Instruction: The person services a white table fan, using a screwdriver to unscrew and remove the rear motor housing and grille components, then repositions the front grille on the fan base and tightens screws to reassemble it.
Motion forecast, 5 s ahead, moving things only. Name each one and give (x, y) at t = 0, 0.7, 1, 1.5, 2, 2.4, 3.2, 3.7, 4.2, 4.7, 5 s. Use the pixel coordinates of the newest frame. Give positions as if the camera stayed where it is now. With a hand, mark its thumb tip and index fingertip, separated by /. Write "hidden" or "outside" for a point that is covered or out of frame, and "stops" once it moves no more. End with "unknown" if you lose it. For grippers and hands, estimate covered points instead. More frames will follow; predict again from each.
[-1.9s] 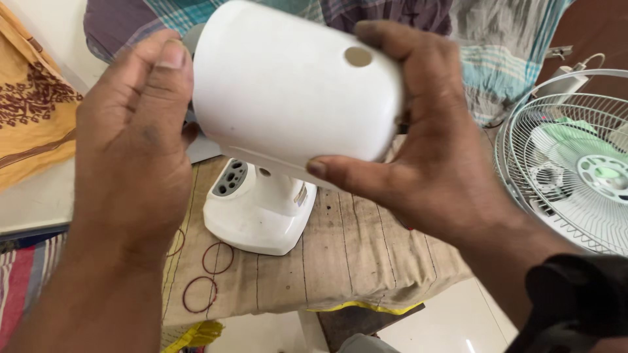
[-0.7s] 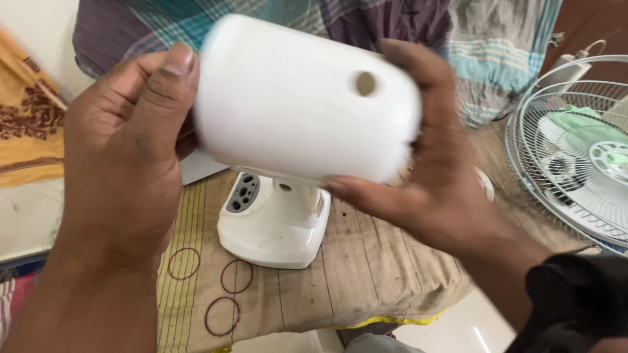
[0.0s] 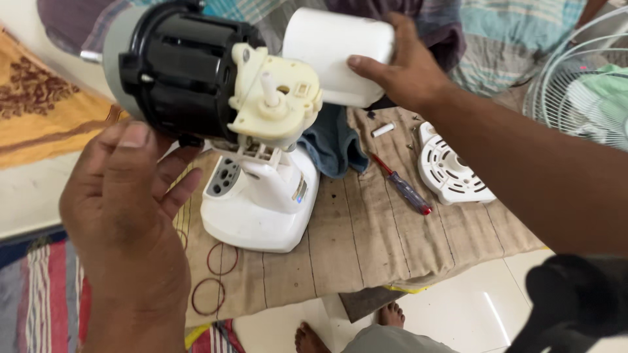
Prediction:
white cylindrical motor cover: (339, 56) (335, 79) stops
white table fan body with motor: (267, 172) (262, 180) (259, 180) (255, 172) (240, 160) (243, 163) (255, 166) (293, 200) (279, 178) stops
white slotted motor plate with handle: (451, 169) (451, 169) (451, 169) (467, 167) outside outside hidden hidden hidden hidden outside
left hand: (133, 129)/(154, 120) (278, 181)/(246, 139) (280, 177)/(253, 140) (277, 174)/(253, 142) (294, 134)/(242, 116) (291, 133)/(248, 128) (273, 143)/(239, 125) (311, 117)/(271, 90) (182, 224)/(186, 185) (148, 316)/(181, 266) (155, 229)/(175, 193)
right hand: (355, 67)/(394, 23) (484, 171)/(493, 143) (463, 197)/(472, 160) (465, 176)/(477, 153) outside/(610, 56) (596, 114)/(556, 96) (571, 156)/(534, 96) (208, 307)/(172, 277) (244, 325)/(245, 306) (188, 325)/(161, 309) (218, 277)/(223, 237)

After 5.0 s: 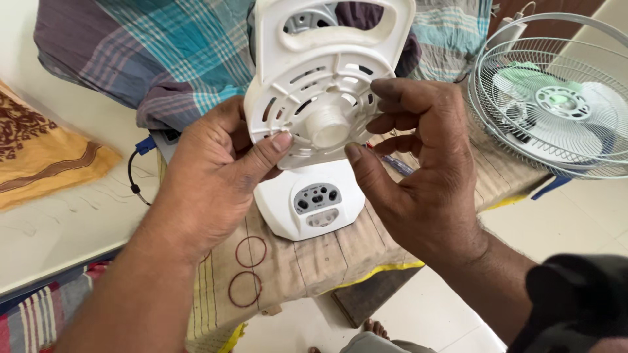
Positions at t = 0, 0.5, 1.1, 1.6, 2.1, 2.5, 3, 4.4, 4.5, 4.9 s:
white slotted motor plate with handle: (324, 88) (317, 56) (290, 40) (280, 39) (299, 39) (309, 34) (303, 31) (283, 47) (282, 44) (288, 42)
left hand: (290, 137)/(293, 116) (283, 103)/(284, 90) (269, 53)/(256, 46) (261, 36)/(240, 3) (267, 38)/(247, 15) (278, 27)/outside (269, 24)/outside (240, 28)/(249, 25) (240, 28)/(249, 25) (250, 23)/(255, 24)
right hand: (352, 152)/(382, 93) (389, 90)/(394, 51) (356, 50)/(352, 35) (343, 55)/(341, 43) (423, 129)/(423, 122) (401, 122)/(401, 118) (413, 98)/(417, 96) (308, 42)/(316, 37) (299, 40)/(306, 33) (298, 36)/(304, 29)

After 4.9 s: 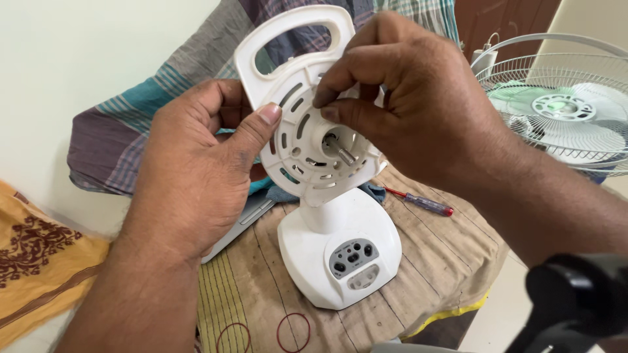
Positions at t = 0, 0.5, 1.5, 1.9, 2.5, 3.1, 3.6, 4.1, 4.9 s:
white slotted motor plate with handle: (316, 116) (320, 111) (338, 98) (330, 98) (336, 100) (350, 90) (339, 110) (329, 126) (340, 85)
small metal screw: (318, 108) (320, 97) (343, 105) (336, 92) (343, 104) hidden hidden hidden hidden
left hand: (278, 107)/(280, 106) (284, 102)/(281, 105) (301, 115)/(291, 80) (289, 93)/(293, 72) (296, 91)/(295, 63) (332, 108)/(302, 85) unknown
right hand: (325, 109)/(330, 101) (330, 101)/(338, 90) (346, 104)/(355, 62) (336, 86)/(341, 51) (349, 103)/(349, 60) (388, 118)/(399, 70) unknown

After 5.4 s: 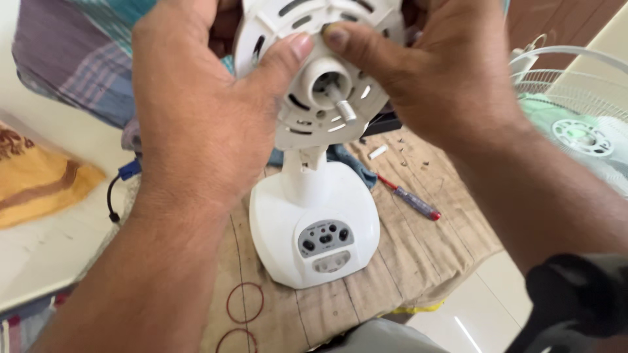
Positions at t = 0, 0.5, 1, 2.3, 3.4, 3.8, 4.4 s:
white slotted motor plate with handle: (320, 59) (313, 50) (310, 48) (309, 60) (313, 54) (309, 52) (292, 41)
small metal screw: (325, 30) (315, 27) (312, 30) hidden (304, 20) stops
red screwdriver with clear handle: (410, 199) (410, 199) (410, 199) (460, 157) (384, 79) (379, 79) (347, 71)
left hand: (306, 46)/(279, 11) (295, 37)/(264, 5) (295, 8)/outside (301, 23)/(286, 11) (289, 9)/outside (293, 13)/(291, 2) (285, 13)/outside
right hand: (338, 38)/(361, 12) (328, 22)/outside (322, 19)/outside (458, 186)/(459, 138) (379, 110)/(368, 66) (385, 110)/(370, 65) (390, 107)/(399, 87)

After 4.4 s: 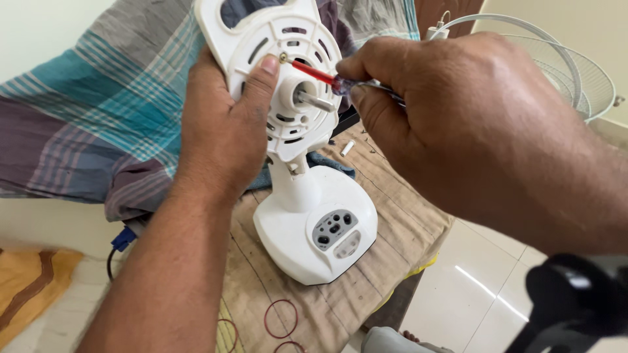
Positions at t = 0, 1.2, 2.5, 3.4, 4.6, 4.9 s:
white slotted motor plate with handle: (280, 74) (301, 105) (294, 99) stops
small metal screw: (284, 58) (315, 95) (302, 94) (307, 95) (302, 93) (301, 92)
red screwdriver with clear handle: (343, 86) (427, 164) (399, 130) (419, 143) (398, 124) (397, 126)
left hand: (273, 55)/(260, 30) (300, 103)/(275, 73) (297, 102)/(272, 84) (299, 105)/(273, 86) (296, 101)/(271, 81) (292, 102)/(268, 82)
right hand: (377, 101)/(374, 85) (390, 158)/(403, 111) (385, 140)/(383, 130) (386, 148)/(393, 123) (374, 119)/(386, 104) (385, 132)/(388, 117)

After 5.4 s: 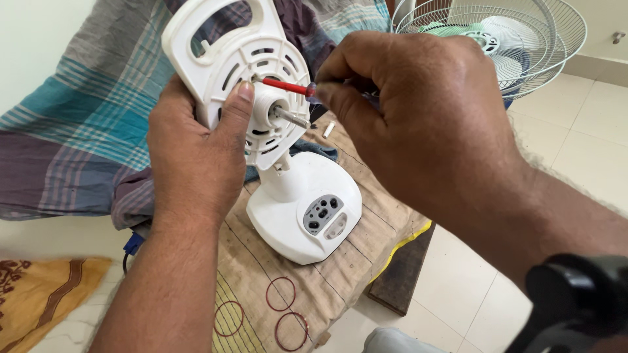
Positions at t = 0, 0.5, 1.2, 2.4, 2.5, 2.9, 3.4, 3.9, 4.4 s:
red screwdriver with clear handle: (314, 92) (314, 93) (314, 100) (321, 107) (319, 98) (321, 96) (316, 105) stops
right hand: (332, 93)/(336, 91) (326, 89)/(327, 82) (322, 117)/(325, 98) (332, 127)/(331, 86) (329, 109)/(328, 86) (322, 117)/(322, 79) (330, 128)/(333, 92) (327, 120)/(333, 86) (326, 124)/(327, 86)

